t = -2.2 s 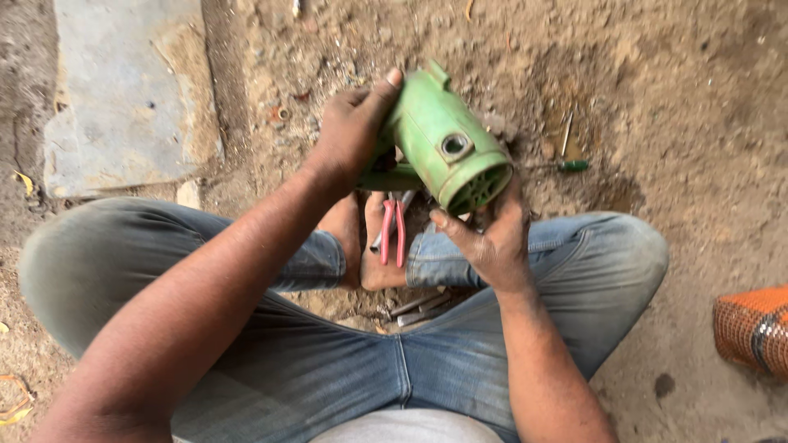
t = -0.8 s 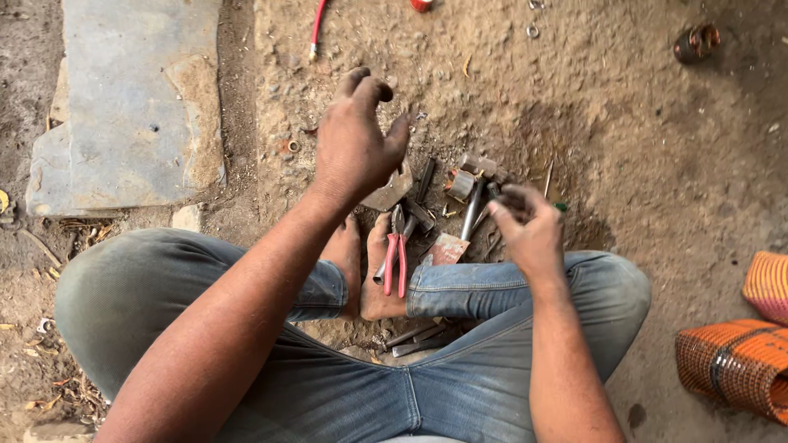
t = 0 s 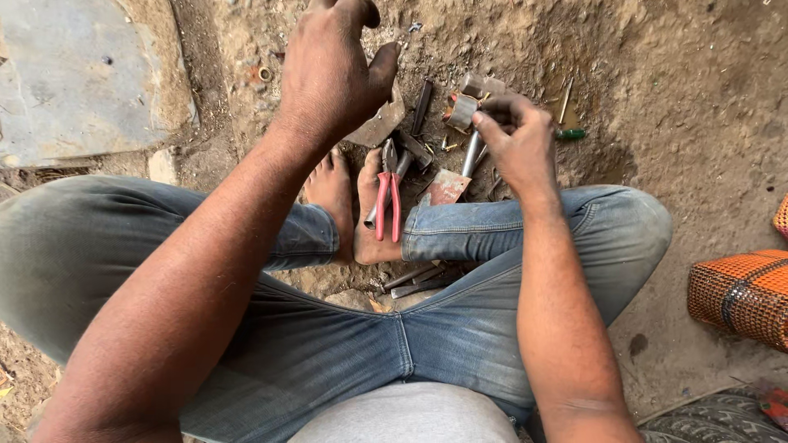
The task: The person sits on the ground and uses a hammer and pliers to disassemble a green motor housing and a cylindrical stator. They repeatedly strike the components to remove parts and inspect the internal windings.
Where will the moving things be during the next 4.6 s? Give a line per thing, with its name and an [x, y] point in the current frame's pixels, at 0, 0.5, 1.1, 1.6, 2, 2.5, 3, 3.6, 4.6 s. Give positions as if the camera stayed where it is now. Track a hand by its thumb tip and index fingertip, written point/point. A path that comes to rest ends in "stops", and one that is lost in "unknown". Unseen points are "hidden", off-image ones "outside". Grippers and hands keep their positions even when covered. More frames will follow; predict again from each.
steel stator with copper windings: [463, 112] [463, 112] [463, 112] hidden hidden hidden [484, 55] [432, 85] [396, 38]
yellowish insulation paper strip: hidden hidden hidden hidden hidden hidden hidden [467, 78] [431, 91]
left hand: [385, 47]/[368, 19] [393, 52]/[377, 26] [398, 55]/[378, 29] [412, 75]/[407, 72] [418, 83]/[410, 76] [414, 90]/[411, 85] [458, 32]/[422, 22] [424, 55]/[421, 47] outside
right hand: [479, 120]/[486, 108] [488, 112]/[493, 105] [461, 123]/[471, 118] [441, 110]/[467, 53] [431, 118]/[456, 84] [440, 135]/[461, 92] [462, 63]/[475, 51] [453, 86]/[453, 69] [444, 102]/[441, 112]

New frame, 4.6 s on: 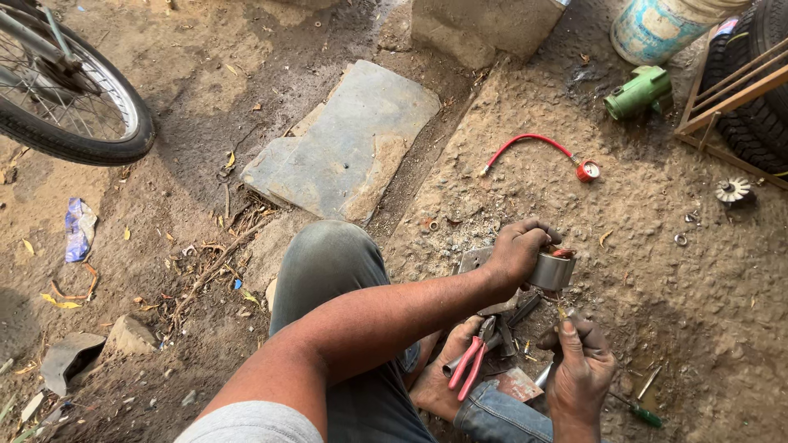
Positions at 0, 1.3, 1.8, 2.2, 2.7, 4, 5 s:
steel stator with copper windings: [552, 269] [547, 279] [545, 274] [542, 271] [522, 267] [527, 282] [566, 328]
yellowish insulation paper strip: [560, 314] [546, 318] [563, 330] [555, 316] [546, 319] [554, 322] hidden
left hand: [542, 238]/[556, 241] [543, 246]/[548, 253] [540, 242]/[545, 250] [536, 245]/[542, 248] [514, 235]/[528, 243] [527, 243]/[530, 256] [556, 302]/[567, 300]
right hand: [567, 326]/[560, 331] [534, 329]/[530, 322] [556, 328]/[552, 325] [569, 327]/[560, 318] [538, 330]/[553, 319] [546, 335]/[546, 338] [598, 341]/[564, 316]

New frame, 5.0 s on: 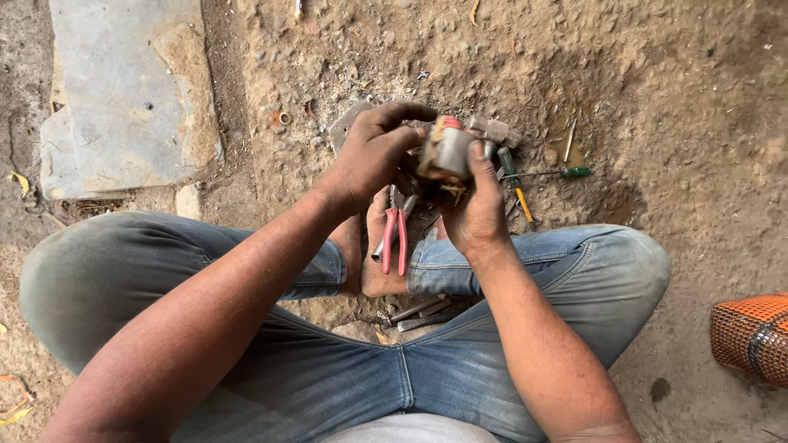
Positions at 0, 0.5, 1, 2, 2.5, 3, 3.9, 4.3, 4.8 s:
steel stator with copper windings: [447, 151] [472, 152] [451, 163] [440, 173] [389, 211] [443, 186] [421, 153] [433, 168] [432, 136]
yellowish insulation paper strip: [432, 144] [453, 142] [431, 121] [418, 97] [365, 38] hidden hidden hidden hidden
yellowish insulation paper strip: hidden hidden hidden hidden hidden hidden [488, 155] [496, 144] [509, 164]
left hand: [418, 131]/[434, 118] [449, 173]/[428, 162] [421, 103]/[411, 101] [437, 107]/[429, 132] [372, 73]/[362, 59] [459, 153]/[448, 160] [430, 122]/[424, 127] [442, 139]/[442, 141] [442, 161]/[441, 111]
right hand: [481, 147]/[445, 137] [503, 147]/[466, 134] [487, 149]/[450, 137] [453, 185]/[420, 153] [370, 254]/[381, 175] [404, 207]/[439, 148] [469, 150]/[462, 167] [486, 134]/[474, 138] [495, 153]/[483, 164]

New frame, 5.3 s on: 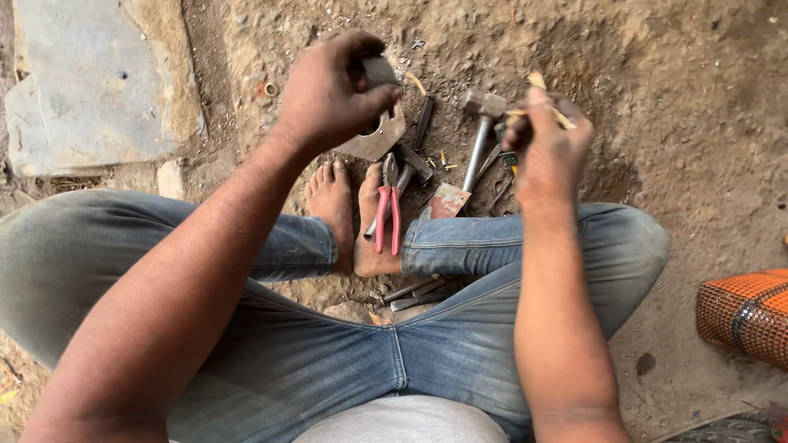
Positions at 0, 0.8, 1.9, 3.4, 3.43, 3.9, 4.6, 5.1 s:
steel stator with copper windings: [376, 76] [419, 127] [385, 111] [411, 124] [414, 124] [428, 138] [380, 118] [358, 127]
left hand: [391, 91]/[373, 46] [417, 88]/[428, 92] [347, 40]/[403, 71] [378, 86]/[414, 92] [379, 85]/[414, 89] [396, 120]/[425, 105] [388, 140]/[376, 93] [360, 135]/[348, 111]
right hand: [537, 93]/[532, 100] [465, 115]/[453, 128] [429, 160]/[428, 132] [433, 162]/[443, 107] [432, 163]/[442, 105] [403, 174]/[441, 102] [419, 152]/[433, 124] [387, 211]/[405, 179]

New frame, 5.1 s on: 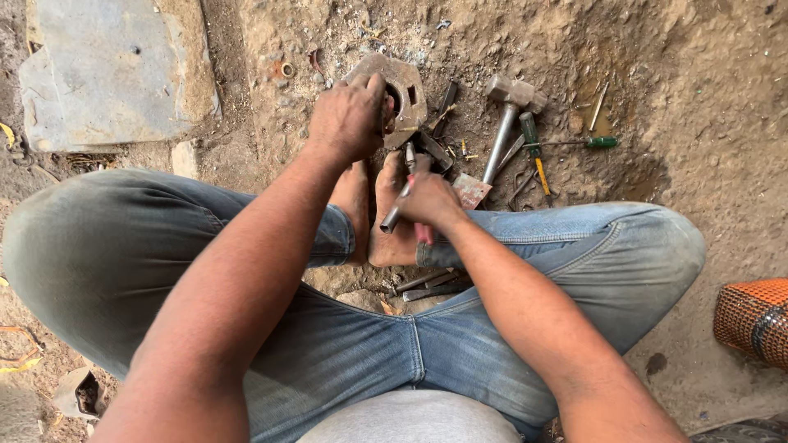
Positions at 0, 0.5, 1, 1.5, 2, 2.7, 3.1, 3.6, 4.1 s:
steel stator with copper windings: [379, 111] [381, 106] [389, 111] [397, 98] [410, 103] [416, 105] stops
red-handled pliers: [416, 197] [442, 160] [465, 83] stops
small steel-handled hammer: [422, 166] [422, 166] [422, 166] [438, 162] [482, 110] [449, 122] [490, 113] [463, 113] [474, 108]
left hand: [381, 119]/[369, 95] [386, 129]/[373, 87] [385, 122]/[379, 93] [402, 121]/[384, 77] [414, 126]/[395, 78] [406, 110]/[404, 84] [404, 111]/[404, 78] [406, 119]/[404, 81] [411, 110]/[400, 89]
right hand: [405, 199]/[423, 166] [453, 180]/[464, 154] [408, 177]/[426, 189] [430, 171]/[433, 174] [455, 138]/[453, 160] [434, 134]/[437, 159] [453, 127]/[450, 139] [438, 137]/[440, 160] [442, 132]/[447, 143]

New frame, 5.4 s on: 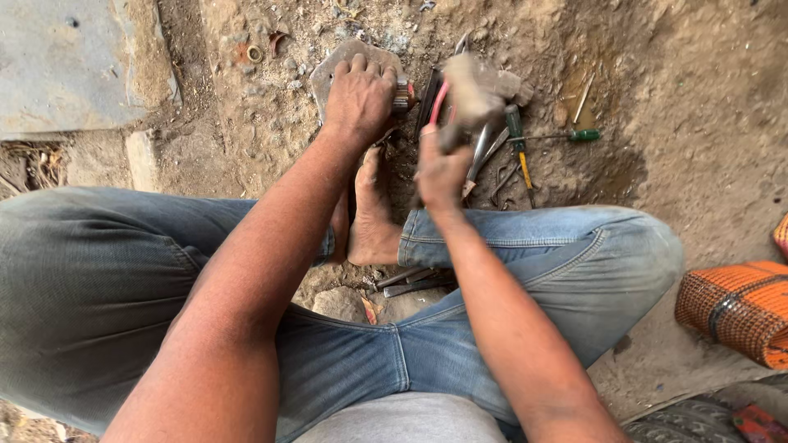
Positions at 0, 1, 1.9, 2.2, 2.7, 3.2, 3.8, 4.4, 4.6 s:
small steel-handled hammer: [464, 111] [445, 114] [500, 113] [460, 96] [482, 86] [495, 90] [447, 108] [436, 114] [443, 118]
left hand: [397, 110]/[382, 73] [401, 111]/[388, 73] [398, 105]/[393, 71] [397, 106]/[391, 68] [399, 106]/[396, 61] [398, 109]/[394, 62] [387, 103]/[394, 64] [390, 115]/[390, 66] [402, 107]/[384, 48]
right hand: [427, 128]/[425, 152] [419, 133]/[424, 151] [451, 116]/[451, 132] [430, 120]/[434, 139] [439, 118]/[440, 139] [444, 116]/[443, 129] [416, 129]/[422, 141] [408, 139]/[415, 155] [412, 144]/[418, 152]

